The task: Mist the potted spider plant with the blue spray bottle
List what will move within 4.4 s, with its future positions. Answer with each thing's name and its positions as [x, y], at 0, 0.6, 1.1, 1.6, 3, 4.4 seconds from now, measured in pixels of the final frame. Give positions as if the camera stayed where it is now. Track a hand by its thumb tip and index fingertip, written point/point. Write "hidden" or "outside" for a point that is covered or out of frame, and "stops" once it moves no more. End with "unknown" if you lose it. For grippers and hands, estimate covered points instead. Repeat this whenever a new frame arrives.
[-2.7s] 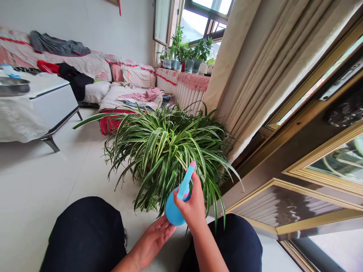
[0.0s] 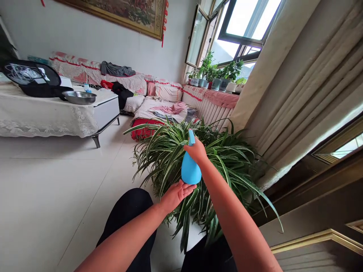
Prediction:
blue spray bottle with pink nozzle: [191, 164] [191, 164] [186, 166] [186, 163] [215, 197] hidden
left hand: [183, 180]/[192, 180] [180, 179]/[190, 178] [175, 178]/[186, 176] [176, 179]/[187, 178] [183, 192]/[198, 202] outside/[172, 267]
right hand: [186, 147]/[187, 142] [187, 147]/[187, 142] [180, 149]/[180, 143] [179, 147]/[178, 141] [220, 175]/[231, 162] unknown

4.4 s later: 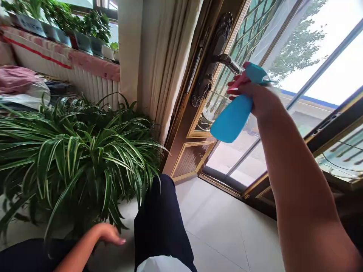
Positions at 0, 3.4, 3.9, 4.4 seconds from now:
blue spray bottle with pink nozzle: [236, 112] [90, 211] [79, 218] [77, 221]
left hand: [125, 246]/[119, 247] [91, 189]/[94, 188] [76, 190]/[78, 185] [63, 192]/[66, 187]

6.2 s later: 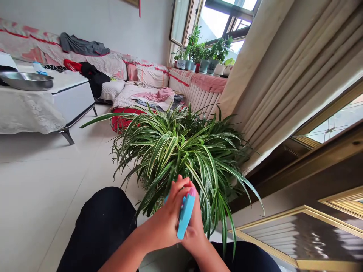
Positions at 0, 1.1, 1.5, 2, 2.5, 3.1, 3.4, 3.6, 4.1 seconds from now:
blue spray bottle with pink nozzle: [184, 213] [186, 220] [185, 248] [179, 250] [180, 250] [183, 264] [185, 266] [185, 271] [180, 271]
right hand: [171, 213]/[187, 182] [188, 198]/[187, 194] [180, 213]/[177, 202] [180, 215]/[177, 209] [180, 217]/[177, 210] [177, 228]/[175, 221] [177, 233]/[175, 224] [177, 235]/[175, 225] [175, 243]/[171, 234]

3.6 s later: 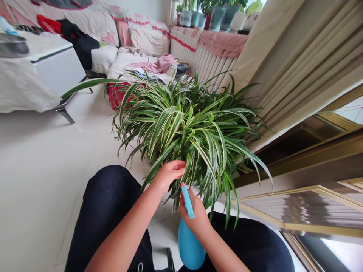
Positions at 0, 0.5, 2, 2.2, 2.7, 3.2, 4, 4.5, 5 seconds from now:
blue spray bottle with pink nozzle: [191, 236] [186, 235] [185, 236] [185, 237] [191, 227] [191, 223] [190, 210] [188, 212] [190, 208]
left hand: [189, 171]/[187, 165] [189, 170]/[187, 164] [190, 169]/[186, 163] [190, 169]/[186, 163] [188, 170]/[187, 167] [182, 176]/[186, 172] [181, 177]/[181, 178] [180, 176]/[184, 168] [180, 175]/[184, 167]
right hand: [182, 207]/[181, 200] [180, 214]/[176, 206] [179, 231]/[175, 210] [179, 231]/[175, 212] [190, 210]/[187, 195] [189, 192]/[187, 184] [192, 189]/[192, 182] [187, 186]/[185, 180] [185, 186]/[184, 180]

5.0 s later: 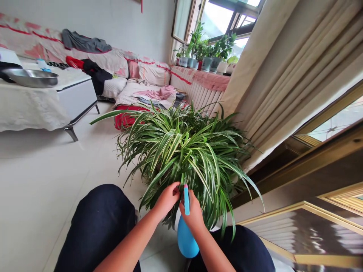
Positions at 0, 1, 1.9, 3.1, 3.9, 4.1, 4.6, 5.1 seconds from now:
blue spray bottle with pink nozzle: [188, 229] [188, 227] [196, 230] [196, 197] [205, 204] [205, 204] [200, 209] [198, 210]
right hand: [183, 204]/[182, 197] [183, 200]/[181, 195] [198, 209]/[204, 188] [198, 173]/[202, 163] [213, 176]/[211, 174] [213, 175]/[212, 172] [204, 181]/[203, 169] [202, 187]/[199, 181]

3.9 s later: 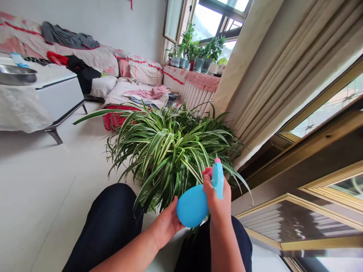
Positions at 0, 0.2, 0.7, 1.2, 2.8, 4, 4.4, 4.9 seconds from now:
blue spray bottle with pink nozzle: [197, 202] [198, 201] [192, 207] [190, 208] [182, 204] [186, 198] [185, 200] [183, 201]
left hand: [179, 195]/[190, 200] [179, 195]/[190, 199] [176, 200]/[185, 205] [176, 202]/[185, 205] [174, 196]/[177, 198] [172, 197]/[177, 197] [174, 201]/[178, 201] [173, 201]/[176, 200]
right hand: [204, 174]/[203, 172] [205, 173]/[204, 170] [195, 179]/[194, 168] [194, 185]/[190, 180] [180, 182]/[185, 170] [187, 179]/[194, 166] [184, 182]/[188, 171] [179, 182]/[185, 165]

